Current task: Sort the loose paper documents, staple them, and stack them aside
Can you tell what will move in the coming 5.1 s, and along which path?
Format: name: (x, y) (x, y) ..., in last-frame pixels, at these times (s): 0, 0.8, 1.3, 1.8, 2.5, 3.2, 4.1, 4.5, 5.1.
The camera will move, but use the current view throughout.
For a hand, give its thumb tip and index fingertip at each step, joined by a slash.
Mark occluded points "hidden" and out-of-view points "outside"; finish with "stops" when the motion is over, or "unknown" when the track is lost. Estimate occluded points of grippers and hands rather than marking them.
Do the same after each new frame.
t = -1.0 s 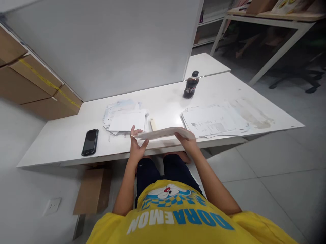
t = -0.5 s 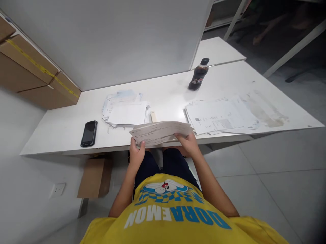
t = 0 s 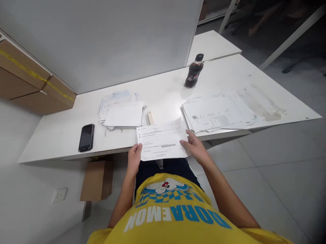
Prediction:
printed paper forms: (162, 140) (175, 134) (176, 133) (213, 112) (210, 114) stops
blank white paper sheets: (124, 115) (124, 115) (124, 115) (124, 115) (124, 115) (125, 120) (144, 141) (136, 145) (144, 142)
left hand: (143, 143)/(144, 147) (143, 136)/(147, 136) (156, 133)/(156, 123) (158, 137)/(154, 124) (144, 132)/(144, 120) (127, 132)/(131, 127) (137, 150)/(139, 140) unknown
right hand: (179, 139)/(178, 129) (193, 131)/(192, 122) (194, 129)/(189, 119) (236, 109)/(237, 99) (195, 123)/(192, 120) (164, 145)/(160, 145) (153, 146)/(148, 139) (143, 147)/(142, 143) (158, 141)/(151, 140)

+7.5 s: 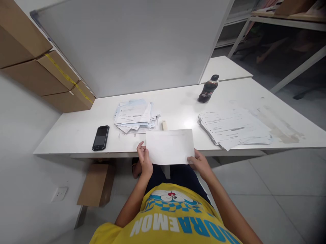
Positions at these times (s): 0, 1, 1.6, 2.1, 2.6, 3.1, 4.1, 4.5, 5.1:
blank white paper sheets: (170, 146) (180, 150) (186, 146) (193, 144) (190, 143) (188, 143) (182, 146) (181, 150) (321, 135)
left hand: (147, 148)/(144, 143) (156, 152)/(153, 148) (164, 153)/(156, 144) (168, 151)/(162, 142) (167, 150)/(163, 144) (166, 150)/(164, 145) (160, 153)/(156, 148) (162, 158)/(158, 151) (147, 122)/(142, 113)
right hand: (188, 158)/(184, 149) (200, 161)/(195, 151) (209, 153)/(207, 144) (175, 141)/(169, 133) (170, 139)/(163, 130) (172, 139)/(163, 135) (170, 152)/(167, 143) (190, 163)/(181, 156) (294, 155)/(296, 148)

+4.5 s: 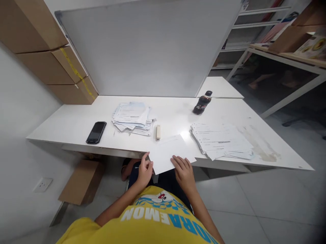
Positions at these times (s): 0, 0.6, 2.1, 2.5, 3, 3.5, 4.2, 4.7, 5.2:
blank white paper sheets: (170, 153) (287, 152) (217, 140) stops
printed paper forms: (131, 114) (131, 114) (155, 136) (166, 146) (173, 149) (171, 149) (171, 147) (168, 146) (168, 148)
left hand: (151, 159)/(149, 152) (143, 124)/(140, 115) (159, 150)/(163, 140) (155, 163)/(160, 153) (151, 156)/(155, 160) (149, 155)/(151, 160) (143, 151)/(144, 156) (147, 154)/(146, 157) (150, 156)/(148, 159)
right hand: (177, 167)/(170, 159) (266, 168)/(268, 162) (177, 150)/(172, 145) (180, 154)/(180, 151) (192, 154)/(194, 153) (195, 153)/(196, 154) (191, 160)/(193, 162) (183, 157)/(185, 155) (183, 157)/(184, 154)

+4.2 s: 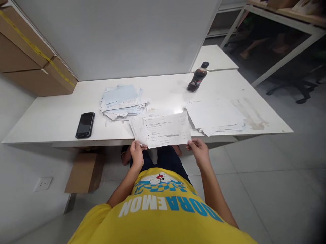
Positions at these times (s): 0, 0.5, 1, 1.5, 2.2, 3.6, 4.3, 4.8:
printed paper forms: (167, 130) (164, 130) (164, 131) (162, 134) (160, 140) (163, 139) (167, 136) (151, 143)
left hand: (139, 139)/(140, 143) (143, 141)/(142, 144) (146, 142)/(145, 145) (137, 137)/(142, 139) (135, 133)/(139, 132) unknown
right hand: (187, 140)/(189, 142) (179, 138)/(181, 136) (179, 138)/(180, 135) (179, 139)/(181, 133) (181, 140)/(180, 133) (180, 140)/(179, 134) (183, 135)/(182, 131) (170, 138)/(169, 132)

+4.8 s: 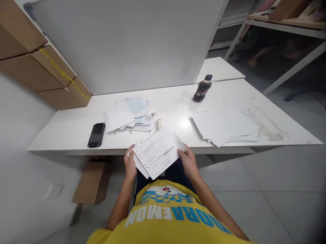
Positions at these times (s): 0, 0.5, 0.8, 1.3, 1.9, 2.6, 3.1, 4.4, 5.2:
printed paper forms: (159, 152) (158, 153) (168, 140) (167, 140) (170, 148) (182, 143) (186, 143) (252, 97) (220, 125)
left hand: (133, 149)/(134, 145) (141, 150)/(142, 148) (146, 144)/(148, 142) (150, 136)/(147, 135) (151, 151)/(149, 147) (162, 149)/(159, 142) (162, 148)/(160, 141) (130, 125)/(129, 119) (126, 135)/(127, 129)
right hand: (178, 149)/(177, 142) (175, 149)/(180, 137) (182, 138)/(186, 126) (184, 137)/(181, 136) (188, 147)/(185, 144) (174, 133)/(166, 129) (169, 133)/(161, 132) (230, 127)/(230, 127) (220, 141)/(211, 139)

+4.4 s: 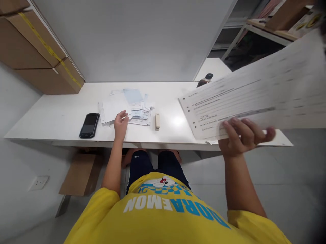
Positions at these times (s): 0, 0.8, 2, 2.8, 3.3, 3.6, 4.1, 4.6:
printed paper forms: (250, 98) (215, 123) stops
white paper sheets: (115, 107) (117, 108) (177, 137) (169, 133) (168, 145) (176, 138) (182, 139) (179, 136)
left hand: (127, 116)/(126, 111) (122, 127)/(124, 120) (163, 160)/(160, 146) (149, 133)/(146, 129) (148, 142)/(144, 132) (153, 141)/(154, 135) (157, 142)/(157, 137) (152, 139)/(150, 133)
right hand: (226, 125)/(224, 125) (213, 138)/(205, 135) (177, 145)/(178, 139) (184, 132)/(182, 131) (184, 146)/(186, 139) (192, 142)/(195, 134) (166, 134)/(158, 127) (162, 132)/(155, 129)

